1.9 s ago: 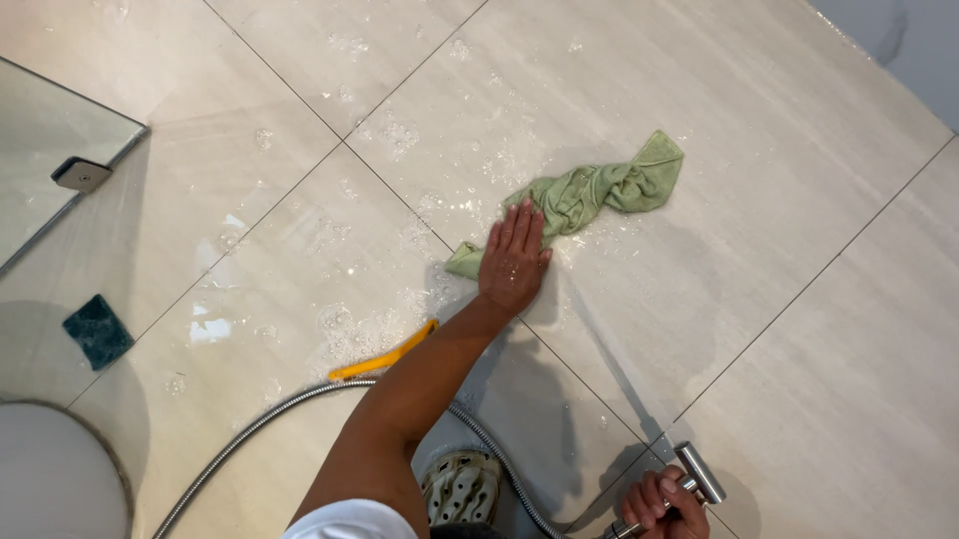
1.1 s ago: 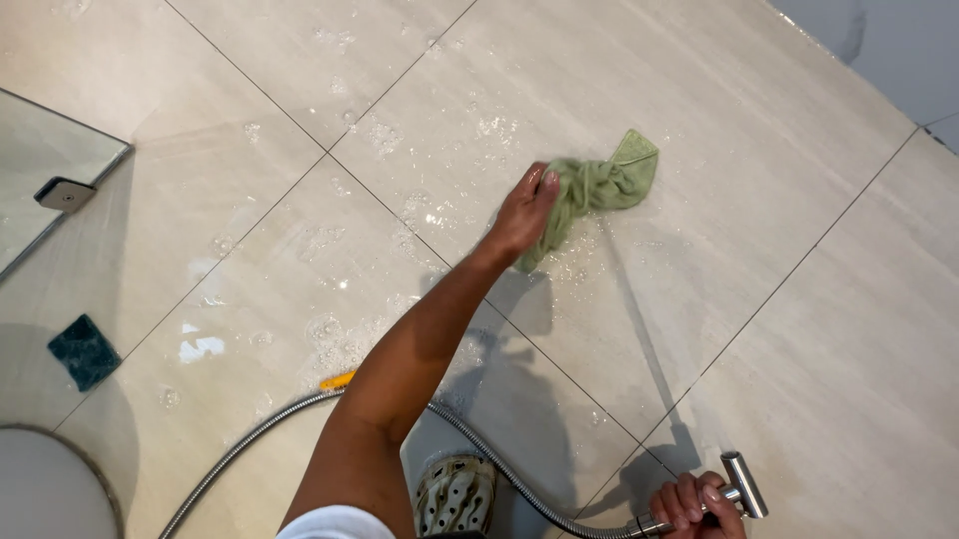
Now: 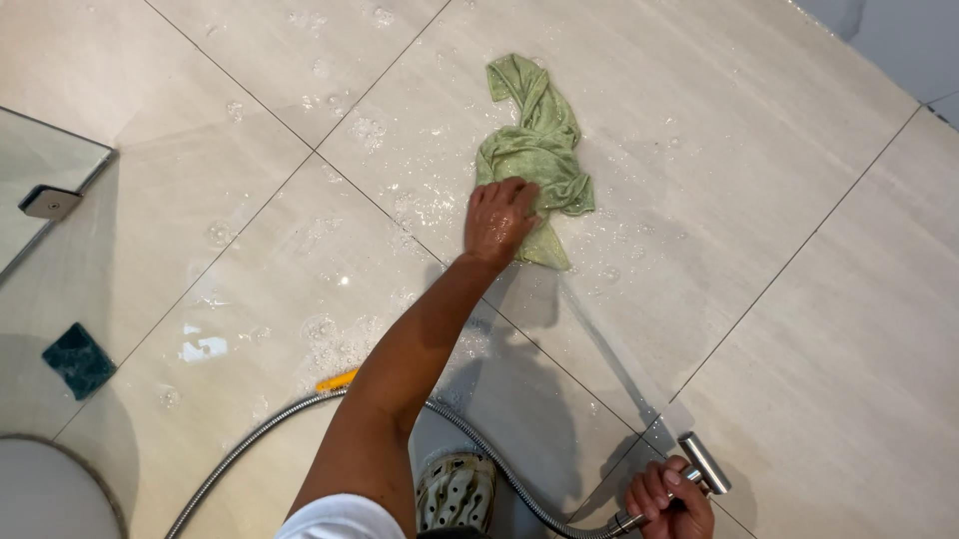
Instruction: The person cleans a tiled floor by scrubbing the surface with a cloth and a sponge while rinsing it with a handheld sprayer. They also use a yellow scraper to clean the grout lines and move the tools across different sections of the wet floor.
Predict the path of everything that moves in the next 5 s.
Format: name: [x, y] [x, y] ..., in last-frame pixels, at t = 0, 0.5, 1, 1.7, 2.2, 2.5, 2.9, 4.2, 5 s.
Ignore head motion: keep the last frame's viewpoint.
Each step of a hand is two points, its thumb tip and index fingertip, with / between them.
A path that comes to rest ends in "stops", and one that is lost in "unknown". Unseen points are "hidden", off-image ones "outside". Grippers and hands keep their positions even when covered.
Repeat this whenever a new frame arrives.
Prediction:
light green cloth: [535, 157] [536, 157] [538, 136] [594, 250] [591, 259] [593, 265] [620, 268] [678, 224] [722, 308]
chrome handheld sprayer with hose: [686, 478] [748, 505] [758, 497] [723, 488] [714, 493] [731, 491] [716, 499] [680, 529] [733, 448]
left hand: [536, 223]/[534, 192] [543, 206]/[541, 203] [576, 149]/[577, 162] [603, 250]/[610, 225] [592, 241]/[592, 212] [589, 244]/[578, 232] [619, 227]/[606, 231] [684, 200]/[673, 200] [731, 492]/[724, 420]
right hand: [673, 473]/[672, 469] [740, 493]/[738, 501] [746, 487]/[743, 506] [709, 482]/[708, 494] [697, 483]/[701, 499] [713, 483]/[714, 498] [700, 489]/[700, 508] [676, 517]/[672, 523] [777, 466]/[723, 430]

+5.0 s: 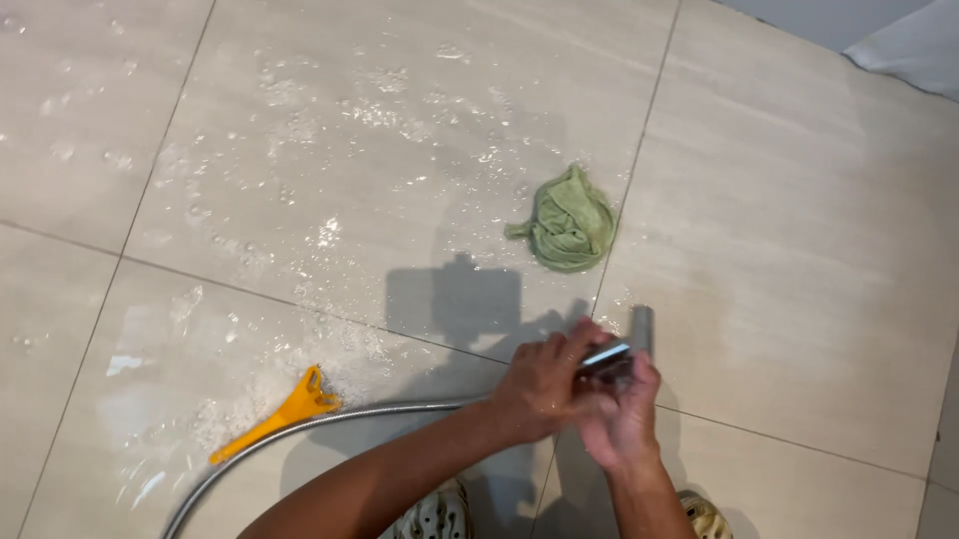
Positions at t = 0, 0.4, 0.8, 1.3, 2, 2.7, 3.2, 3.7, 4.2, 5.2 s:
light green cloth: [569, 222] [569, 222] [673, 326] [723, 301] [507, 247] stops
dark green scouring sponge: outside outside outside outside outside outside outside outside [0, 412] [635, 216]
chrome handheld sprayer with hose: [607, 356] [585, 340] [588, 320] [596, 345] [533, 298] [605, 309] [603, 311] [598, 345] [589, 361] [609, 372]
left hand: [610, 402]/[592, 333] [597, 356]/[571, 339] [590, 333]/[577, 335] [591, 362]/[582, 360] [542, 340]/[526, 306] outside [47, 357]/outside outside [40, 399]/[13, 399] [581, 378]/[593, 360]
right hand: [647, 355]/[597, 341] [585, 226]/[623, 194] [722, 321]/[714, 294] [692, 301]/[739, 310] [573, 250]/[545, 253] [644, 278]/[594, 318] [632, 279]/[587, 318] [628, 322]/[590, 341] [619, 347]/[578, 356] [603, 370]/[589, 370]

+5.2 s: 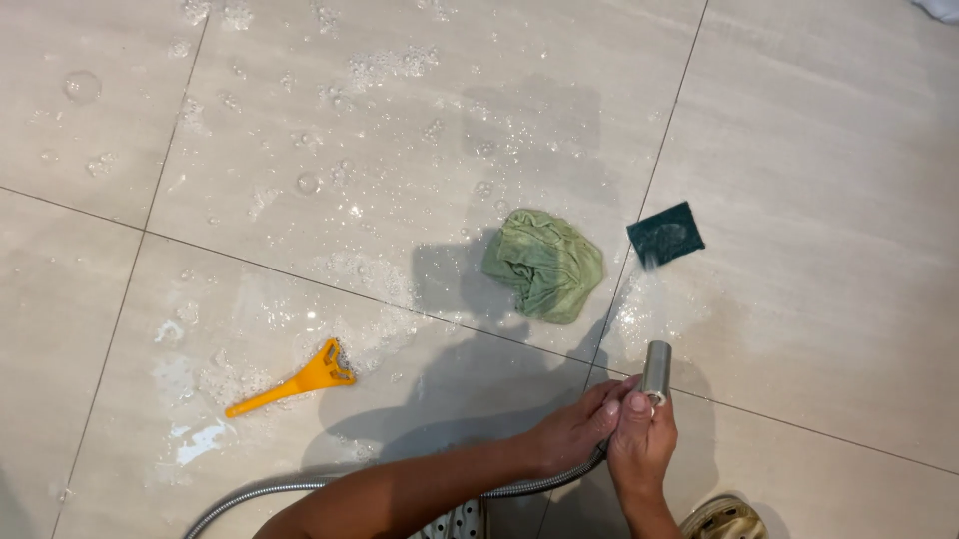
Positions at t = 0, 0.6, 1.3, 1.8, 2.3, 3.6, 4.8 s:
light green cloth: [544, 265] [557, 251] [499, 272] stops
dark green scouring sponge: [665, 235] [665, 235] [728, 308] [748, 279] [767, 246] [802, 230] [684, 327]
chrome handheld sprayer with hose: [647, 392] [609, 322] [651, 339] [662, 347] [674, 355] [678, 381] [678, 395]
left hand: [619, 402]/[629, 377] [600, 336]/[620, 350] [640, 345]/[639, 377] [654, 353]/[642, 386] [663, 362]/[646, 390] [670, 394]/[653, 403] [690, 412]/[657, 412]
right hand: [641, 391]/[624, 387] [568, 286]/[592, 251] [699, 339]/[703, 311] [723, 317]/[713, 294] [737, 303]/[727, 276] [771, 276]/[771, 252] [688, 364]/[668, 326]

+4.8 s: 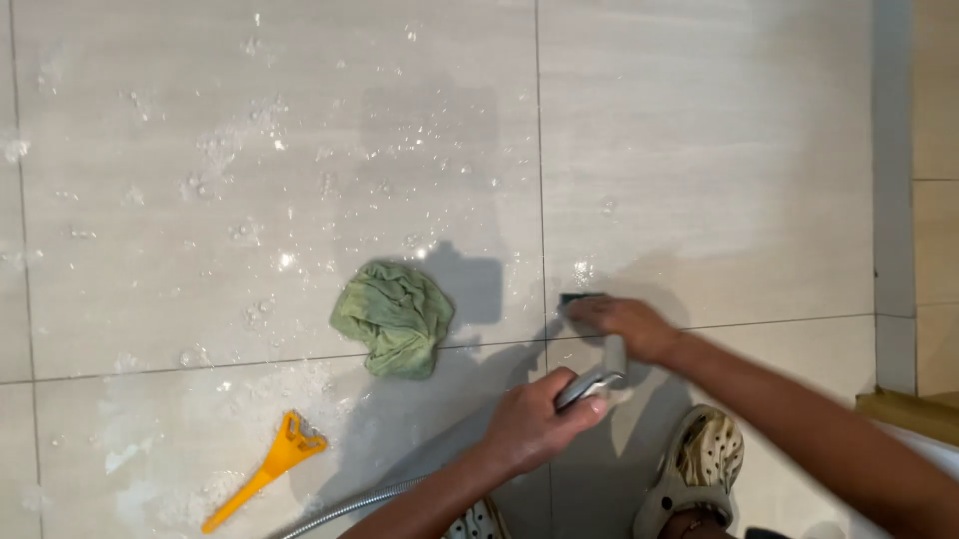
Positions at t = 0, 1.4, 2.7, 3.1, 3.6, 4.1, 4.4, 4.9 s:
dark green scouring sponge: [580, 305] [740, 24] [811, 58] [856, 38] [892, 24] [882, 15] [886, 11] [752, 80]
chrome handheld sprayer with hose: [589, 385] [628, 271] [620, 262] stops
left hand: [601, 403]/[578, 404] [641, 280]/[624, 278] [632, 267]/[615, 270] stops
right hand: [603, 325]/[574, 296] [735, 60]/[723, 40] [803, 92]/[797, 69] [857, 72]/[847, 55] [887, 60]/[883, 53] [885, 56]/[873, 49] [879, 51]/[868, 40] [763, 87]/[759, 83]

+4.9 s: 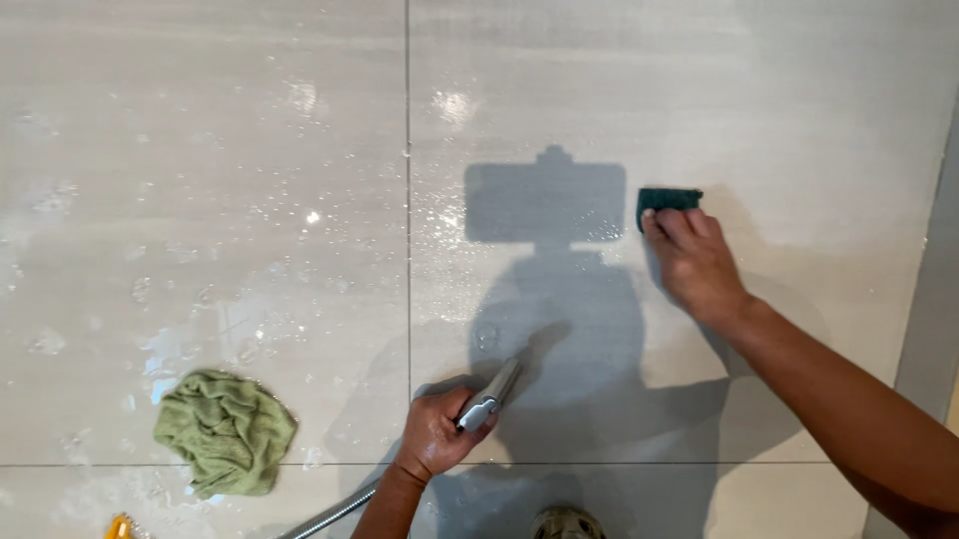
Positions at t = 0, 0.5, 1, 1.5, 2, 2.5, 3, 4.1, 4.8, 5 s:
dark green scouring sponge: [668, 205] [658, 238] [627, 311] [610, 330] [584, 334] [541, 241] [763, 198] [481, 162] [403, 384] [618, 329]
chrome handheld sprayer with hose: [485, 404] [573, 465] [603, 535] outside [582, 533] [571, 535] [510, 480] [401, 450] [406, 462] [444, 462]
left hand: [494, 417]/[479, 412] [582, 514]/[553, 461] outside/[578, 538] outside outside/[562, 536] outside/[561, 534] [512, 510]/[511, 495] [400, 481]/[421, 471] [400, 492]/[426, 486] [445, 492]/[455, 482]
right hand: [680, 216]/[676, 209] [641, 273]/[642, 246] [621, 339]/[632, 323] [602, 360]/[614, 333] [588, 366]/[592, 334] [542, 268]/[550, 236] [746, 217]/[762, 197] [493, 180]/[491, 151] [433, 413]/[409, 390] [639, 357]/[641, 331]

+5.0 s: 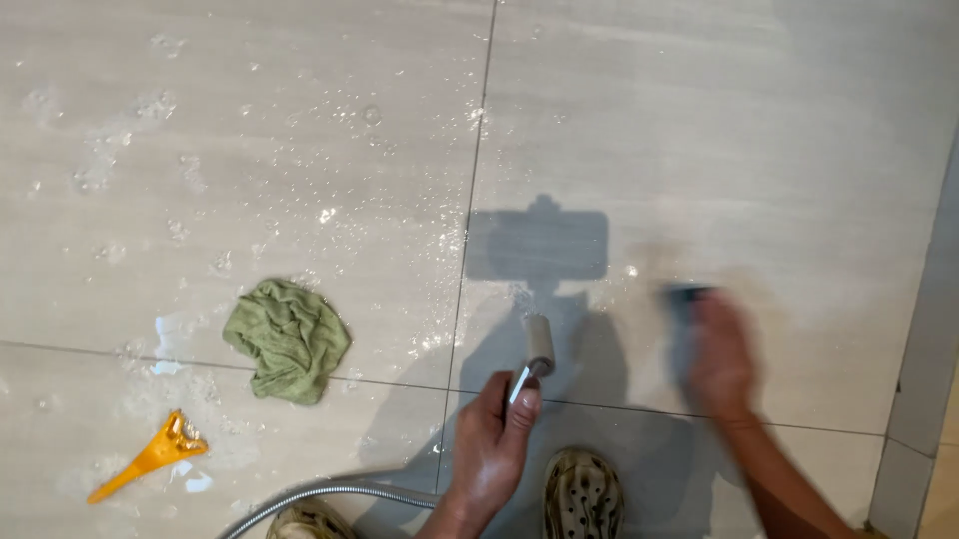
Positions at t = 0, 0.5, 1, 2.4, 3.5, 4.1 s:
light green cloth: [286, 338] [286, 338] [286, 338] [286, 338] [228, 322] [219, 326]
dark green scouring sponge: [686, 299] [601, 236] [768, 288] [739, 345] stops
chrome handheld sprayer with hose: [529, 370] [556, 411] [522, 389] [523, 414] [458, 429] [437, 431]
left hand: [534, 389]/[531, 394] [557, 431]/[554, 438] [523, 406]/[531, 422] [526, 470]/[522, 409] [257, 383]/[256, 360] [245, 386]/[240, 367]
right hand: [704, 329]/[710, 305] [579, 274]/[595, 235] [756, 305]/[769, 282] [536, 393]/[515, 406] [498, 390]/[462, 420] [470, 384]/[441, 423]

